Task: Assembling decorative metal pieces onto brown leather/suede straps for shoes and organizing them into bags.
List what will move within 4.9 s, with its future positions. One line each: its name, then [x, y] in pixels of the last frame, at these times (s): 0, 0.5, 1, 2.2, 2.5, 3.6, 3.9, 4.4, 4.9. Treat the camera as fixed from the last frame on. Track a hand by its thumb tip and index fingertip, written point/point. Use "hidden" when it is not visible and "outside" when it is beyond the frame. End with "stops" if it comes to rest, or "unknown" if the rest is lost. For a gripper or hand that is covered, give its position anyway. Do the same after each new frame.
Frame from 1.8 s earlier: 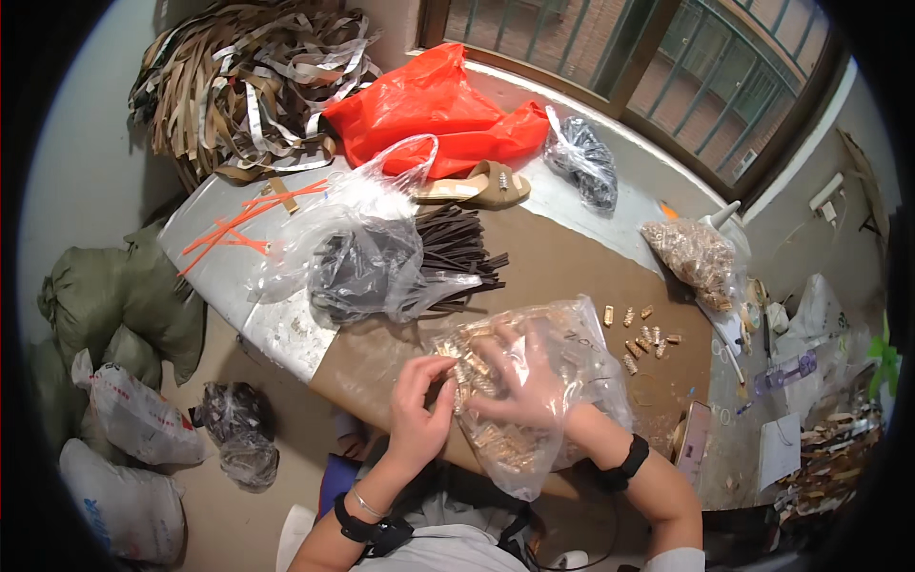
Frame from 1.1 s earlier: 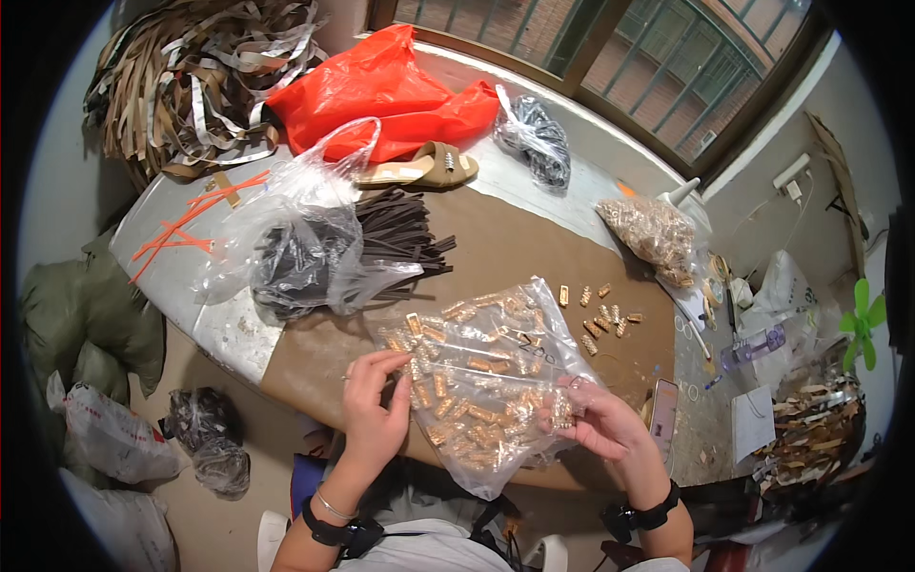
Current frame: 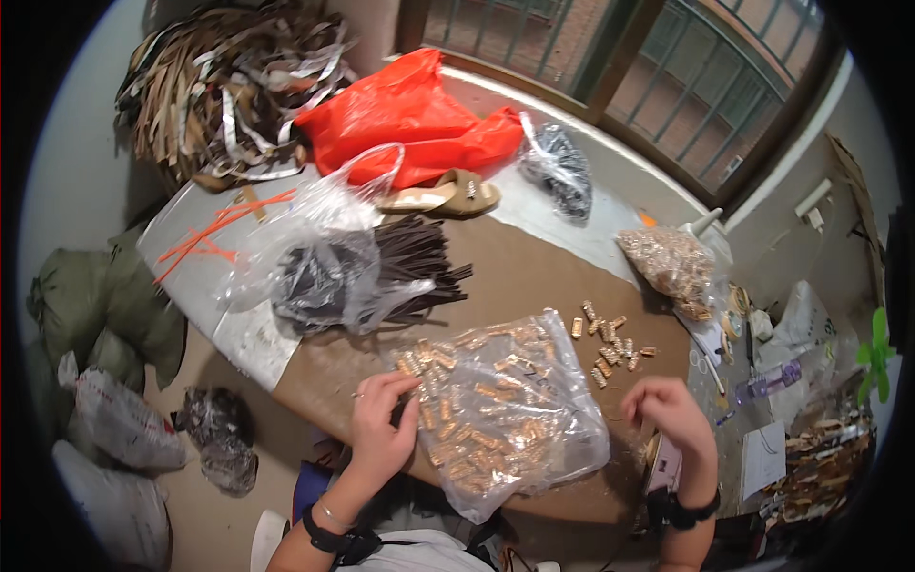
right hand: [642, 410]/[624, 409] [490, 458]/[495, 413] [570, 430]/[557, 425] [470, 441]/[465, 390] [516, 452]/[509, 419] [630, 410]/[624, 408] [551, 437]/[554, 429] [619, 429]/[611, 420] [497, 460]/[492, 419]

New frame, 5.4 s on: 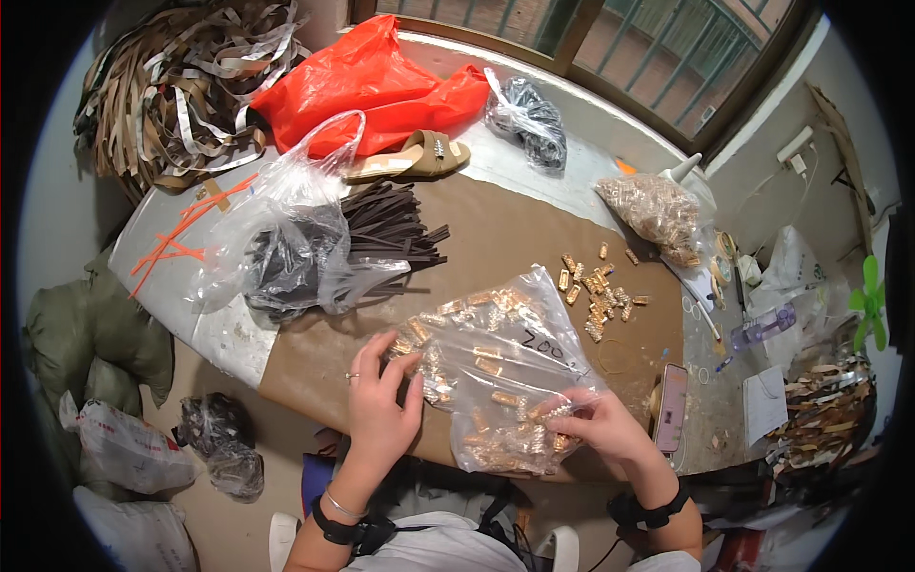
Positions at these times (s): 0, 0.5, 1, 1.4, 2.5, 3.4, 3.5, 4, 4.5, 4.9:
handful of gold metal pieces: [555, 412] [630, 354] hidden hidden hidden hidden hidden hidden hidden hidden
right hand: [553, 420]/[544, 408] [631, 345]/[615, 333] [544, 414]/[525, 388] [435, 384]/[431, 332] [652, 324]/[641, 313] [623, 376]/[621, 370] [582, 416]/[576, 396] [535, 425]/[523, 340] [560, 388]/[550, 362] [621, 379]/[612, 370]

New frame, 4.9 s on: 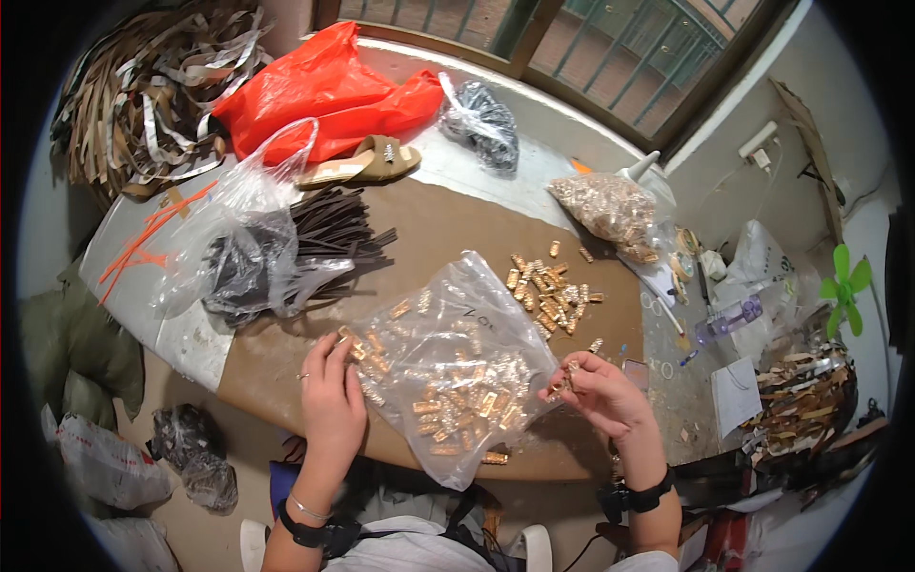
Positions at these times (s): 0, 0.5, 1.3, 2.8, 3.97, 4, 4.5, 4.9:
handful of gold metal pieces: [563, 380] [585, 323] hidden hidden hidden hidden hidden hidden
handful of gold metal pieces: hidden hidden hidden hidden hidden hidden [532, 413] [604, 336]
right hand: [573, 376]/[564, 368] [601, 312]/[584, 312] [533, 426]/[539, 411] [614, 323]/[591, 326] [496, 379]/[487, 359] [504, 377]/[496, 357] [538, 410]/[531, 403] [612, 328]/[606, 319]

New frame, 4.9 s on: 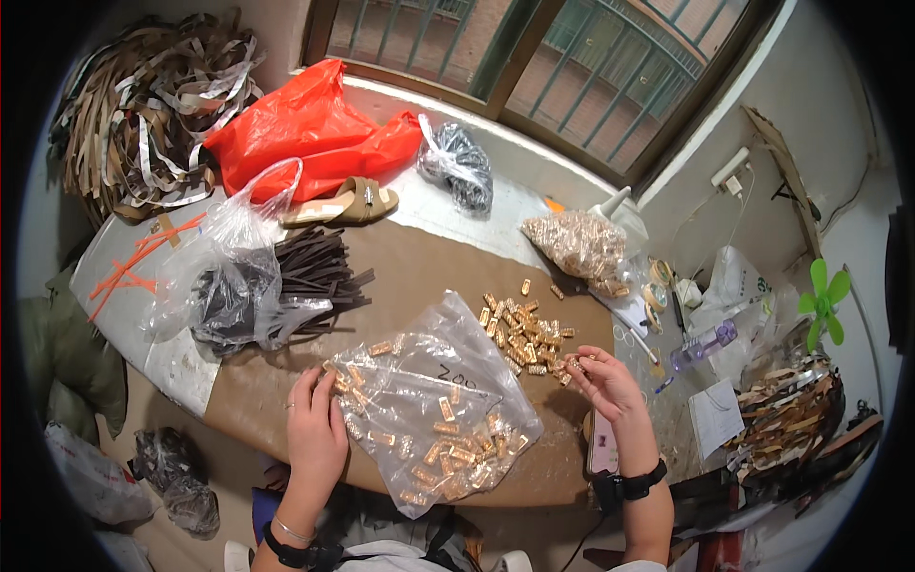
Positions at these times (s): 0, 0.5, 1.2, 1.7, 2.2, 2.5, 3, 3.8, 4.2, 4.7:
clear plastic bag of gold pieces marked 200: [435, 406] [433, 404] [414, 400] [421, 397] [429, 404] [431, 400] [424, 403] [422, 399] [422, 400] [431, 401]
handful of gold metal pieces: hidden hidden hidden [488, 417] [544, 382] hidden hidden hidden hidden hidden
handful of gold metal pieces: hidden hidden hidden hidden hidden hidden hidden hidden [523, 414] [549, 387]
right hand: [584, 359]/[578, 351] [583, 330]/[573, 321] [354, 439]/[337, 395] [469, 429]/[459, 418] [554, 363]/[535, 365] [555, 390]/[542, 386] [515, 427]/[508, 415] [455, 471]/[424, 432] [518, 413]/[508, 410] [557, 363]/[537, 371]

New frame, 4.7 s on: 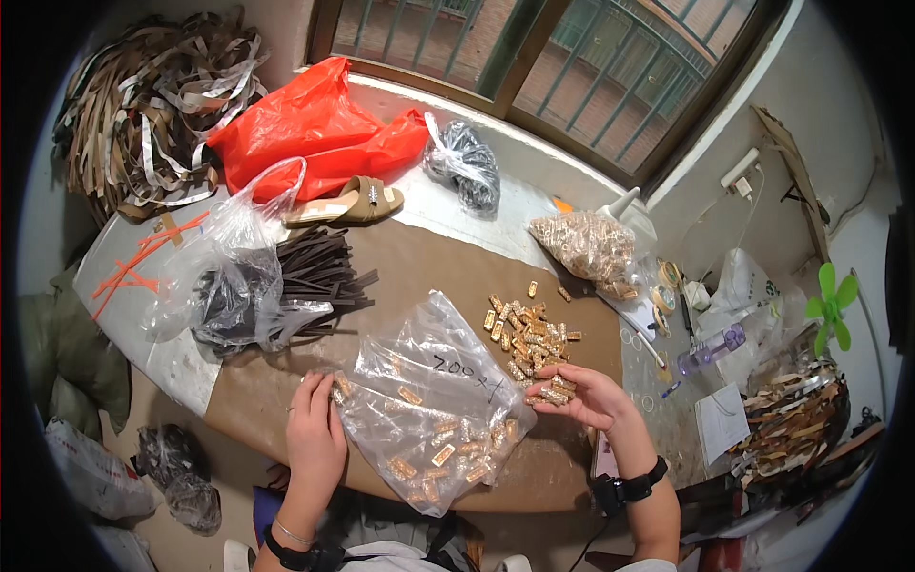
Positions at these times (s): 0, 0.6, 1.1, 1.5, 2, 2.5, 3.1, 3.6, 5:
handful of gold metal pieces: [555, 390] [565, 355] [564, 346] hidden hidden hidden hidden hidden hidden
right hand: [563, 367]/[542, 374] [572, 355]/[562, 339] [575, 343]/[573, 320] [483, 427]/[468, 398] [496, 470]/[444, 448] [489, 450]/[478, 425] [567, 388]/[550, 381] [562, 434]/[538, 427] [559, 430]/[553, 423]

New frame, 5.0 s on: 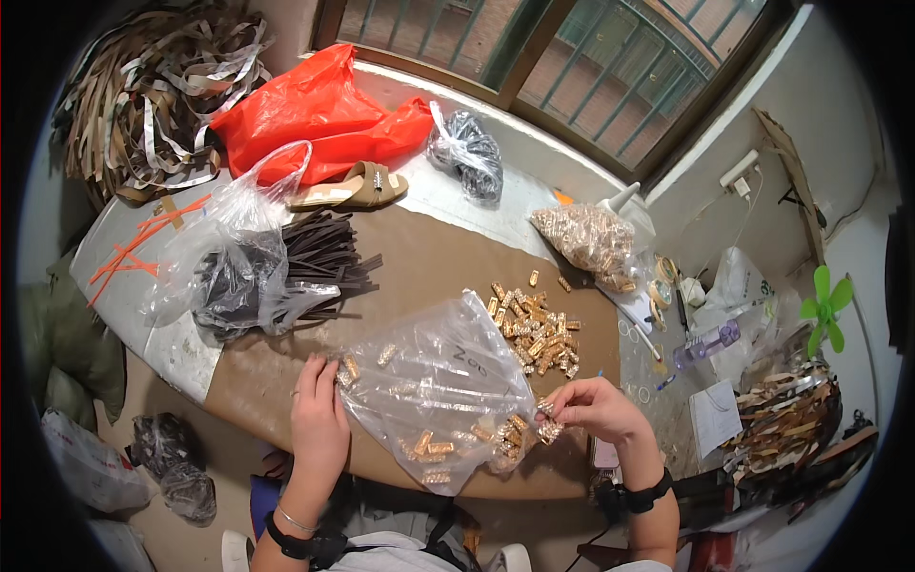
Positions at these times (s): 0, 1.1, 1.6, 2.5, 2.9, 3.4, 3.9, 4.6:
clear plastic bag of gold pieces marked 200: [440, 392] [432, 377] [447, 337] [439, 364] stops
handful of gold metal pieces: hidden hidden hidden [504, 402] [561, 370] [572, 360] [578, 353] hidden
left hand: [334, 393]/[332, 366] [358, 415]/[337, 379] [384, 349]/[398, 335] [403, 389]/[405, 355] [390, 388]/[391, 357] [381, 402]/[381, 367] stops
right hand: [560, 417]/[554, 410] [476, 403]/[465, 314] [498, 342]/[479, 287] [501, 392]/[490, 380] [568, 361]/[554, 349] [579, 354]/[564, 338] [592, 336]/[577, 320] [540, 452]/[554, 438]

